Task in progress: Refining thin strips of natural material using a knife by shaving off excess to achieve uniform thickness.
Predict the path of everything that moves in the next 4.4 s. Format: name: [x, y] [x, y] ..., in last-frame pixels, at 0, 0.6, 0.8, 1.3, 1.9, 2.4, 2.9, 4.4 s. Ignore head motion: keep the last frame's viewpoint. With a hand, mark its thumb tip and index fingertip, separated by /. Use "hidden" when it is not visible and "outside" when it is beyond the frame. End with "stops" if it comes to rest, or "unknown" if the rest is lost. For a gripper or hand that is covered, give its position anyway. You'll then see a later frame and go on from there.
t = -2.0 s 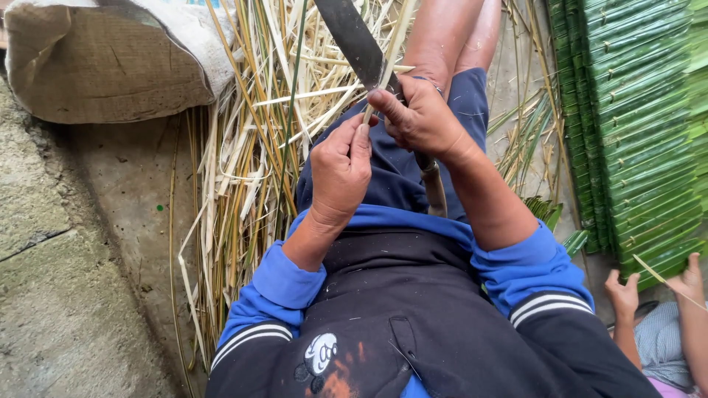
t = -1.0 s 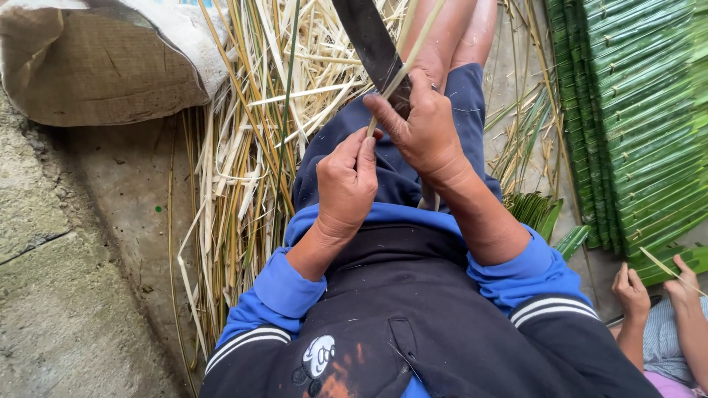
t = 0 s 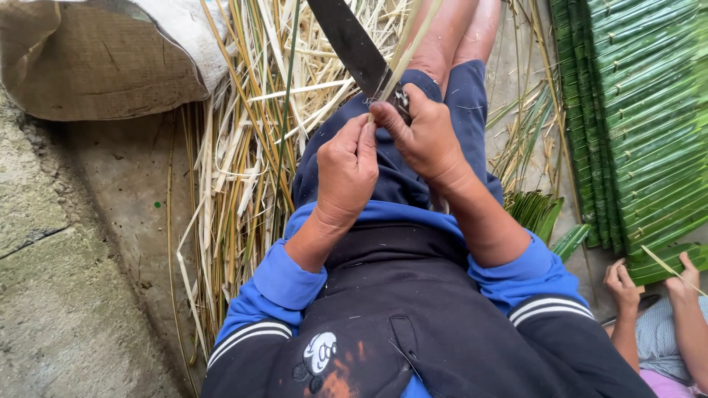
machete with wooden handle: [372, 73] [407, 61] [411, 64] [386, 63] [390, 62] [372, 75] [417, 57] [438, 39]
long thin bamboo strip: [396, 73] [407, 73] [414, 74] [408, 72] [410, 68] [406, 69] [414, 72] [420, 81]
left hand: [369, 124]/[380, 116] [373, 144]/[387, 136] [380, 148]/[392, 140] [372, 146]/[381, 132] [376, 134]/[386, 127] [378, 124]/[388, 116] [374, 158]/[384, 154] [377, 163]/[382, 144]
right hand: [366, 108]/[394, 112] [375, 109]/[408, 74] [385, 106]/[410, 84] [379, 99]/[388, 98] [411, 76]/[406, 116] [388, 94]/[389, 125] [393, 86]/[416, 68] [424, 59]/[435, 77]

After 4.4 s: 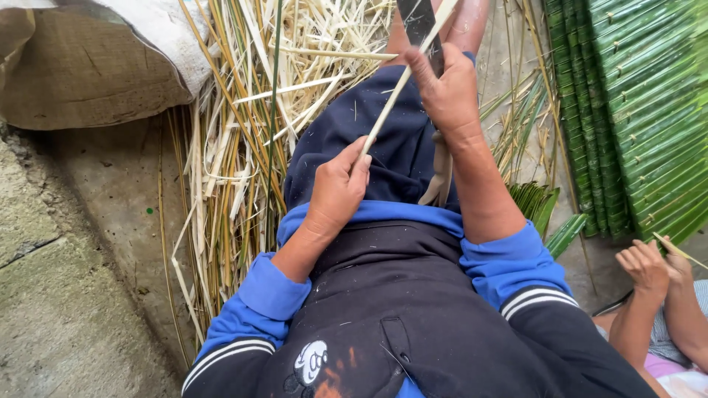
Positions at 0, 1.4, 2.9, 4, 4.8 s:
machete with wooden handle: [423, 31] [428, 45] [355, 37] [339, 62] [351, 44]
long thin bamboo strip: [406, 75] [389, 69] [347, 78] [352, 72] [362, 44]
left hand: [366, 161]/[370, 141] [356, 160]/[359, 129] [336, 153]/[338, 127] [336, 141]/[337, 118] [341, 128]/[339, 105]
right hand: [409, 53]/[422, 70] [377, 87]/[417, 60] [362, 52]/[376, 83] [358, 82]/[371, 119] [326, 103]/[383, 85]

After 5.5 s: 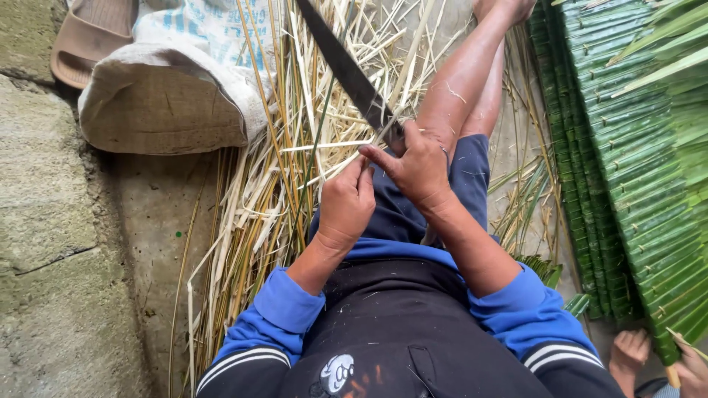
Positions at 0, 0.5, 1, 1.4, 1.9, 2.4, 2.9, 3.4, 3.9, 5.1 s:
machete with wooden handle: [374, 108] [376, 93] [394, 105] [382, 99] [370, 116] [364, 117] [373, 109] [402, 95] [394, 95] [386, 112]
long thin bamboo strip: [398, 108] [403, 95] [396, 120] [386, 113] [379, 116] [386, 112] [377, 141] [392, 127] [389, 132] [389, 135]
left hand: [373, 169]/[373, 155] [374, 168]/[384, 161] [371, 186]/[386, 181] [368, 179]/[378, 170] [359, 170]/[369, 165] [366, 166]/[372, 162] [357, 187]/[368, 178] [366, 199]/[372, 181] [370, 195]/[374, 176] [373, 182]/[373, 166]
right hand: [360, 150]/[401, 143] [380, 130]/[395, 142] [373, 142]/[406, 135] [366, 130]/[391, 134] [380, 122]/[399, 154] [356, 151]/[387, 147] [382, 124]/[393, 153] [364, 141]/[412, 129] [375, 127]/[395, 125] [373, 126]/[400, 125]

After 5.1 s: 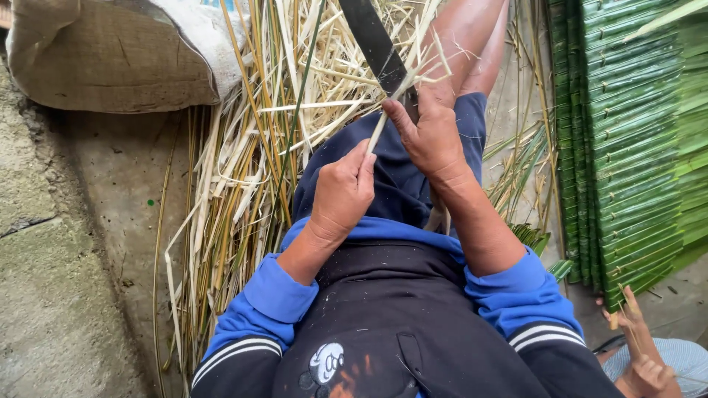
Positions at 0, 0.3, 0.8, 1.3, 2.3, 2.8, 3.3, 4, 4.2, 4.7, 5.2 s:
machete with wooden handle: [392, 73] [387, 79] [395, 59] [392, 78] [393, 81] [549, 43] [415, 78] outside outside [367, 29] [365, 72]
long thin bamboo strip: [393, 102] [390, 105] [387, 103] [391, 112] [373, 105] [336, 91] [269, 111] [310, 105] [320, 118] [327, 127] [298, 104]
pale bamboo shaving: hidden hidden hidden hidden [439, 81] [455, 76] [479, 67] hidden hidden hidden hidden
left hand: [373, 156]/[373, 137] [371, 151]/[374, 132] [362, 175]/[370, 178] [370, 168]/[375, 179] [356, 155]/[366, 158] [320, 158]/[326, 156] [266, 184]/[276, 181] [255, 315]/[263, 311] [249, 344]/[252, 339] [258, 227]/[255, 200] [279, 172]/[270, 165]
right hand: [376, 90]/[405, 90] [398, 95]/[412, 135] [388, 89]/[399, 98] [409, 91]/[420, 135] [399, 108]/[420, 145] outside/[552, 51] [415, 110]/[398, 140] outside outside [352, 32]/[329, 58] [363, 114]/[390, 98]

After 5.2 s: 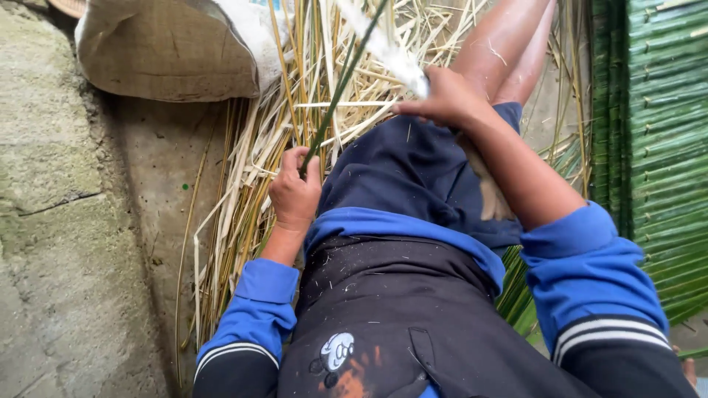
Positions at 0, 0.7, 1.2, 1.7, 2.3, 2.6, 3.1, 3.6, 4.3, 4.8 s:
machete with wooden handle: [404, 69] [493, 80] [482, 89] [498, 87] [406, 131] [381, 145] [386, 141] [389, 126] [416, 109] [418, 88]
long thin bamboo strip: [337, 95] [312, 68] [318, 65] [361, 73] [398, 70] [415, 85] [418, 89] [414, 91] [425, 98] [411, 105]
left hand: [314, 159]/[306, 152] [309, 133]/[301, 111] [315, 122]/[322, 115] [343, 140]/[351, 129] [365, 143]/[371, 138] [375, 152]/[385, 159] [382, 163]/[391, 162] [382, 162]/[391, 157] [385, 173]/[393, 170] [362, 199]/[369, 195]
right hand: [398, 109]/[426, 95] [496, 117]/[502, 102] [489, 132]/[496, 122] [487, 125]/[492, 126] [414, 152]/[442, 142] [389, 164]/[416, 148] [395, 160]/[420, 145] [396, 149]/[423, 132] [421, 130]/[444, 119] [421, 105]/[445, 97]

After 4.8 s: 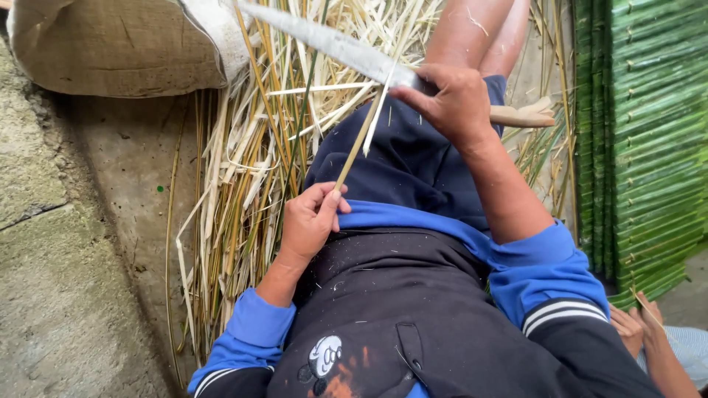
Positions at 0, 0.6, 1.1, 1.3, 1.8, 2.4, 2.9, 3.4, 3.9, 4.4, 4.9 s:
machete with wooden handle: [387, 72] [355, 129] [357, 104] [354, 101] [382, 46] [360, 93] [361, 82] [389, 53] [392, 57] [372, 74] [364, 81]
long thin bamboo strip: [382, 91] [378, 87] [367, 91] [360, 86] [367, 94] [366, 84] [363, 85] [369, 89] [376, 83] [365, 89] [355, 89]
left hand: [339, 194]/[346, 190] [350, 152]/[358, 157] [334, 165]/[343, 168] [327, 168]/[337, 172] [329, 191]/[337, 190] [346, 134]/[359, 136] [335, 161]/[341, 163] [321, 199]/[332, 202] [355, 121]/[368, 112] [344, 148]/[350, 137] [329, 169]/[335, 160]
right hand: [392, 90]/[417, 80] [367, 146]/[384, 122] [372, 127]/[388, 108] [362, 122]/[383, 101] [391, 68]/[420, 81] [370, 112]/[395, 105] [368, 101]/[398, 96] [393, 69]/[422, 78] [395, 74]/[425, 80] [381, 90]/[411, 93] [371, 96]/[395, 89]

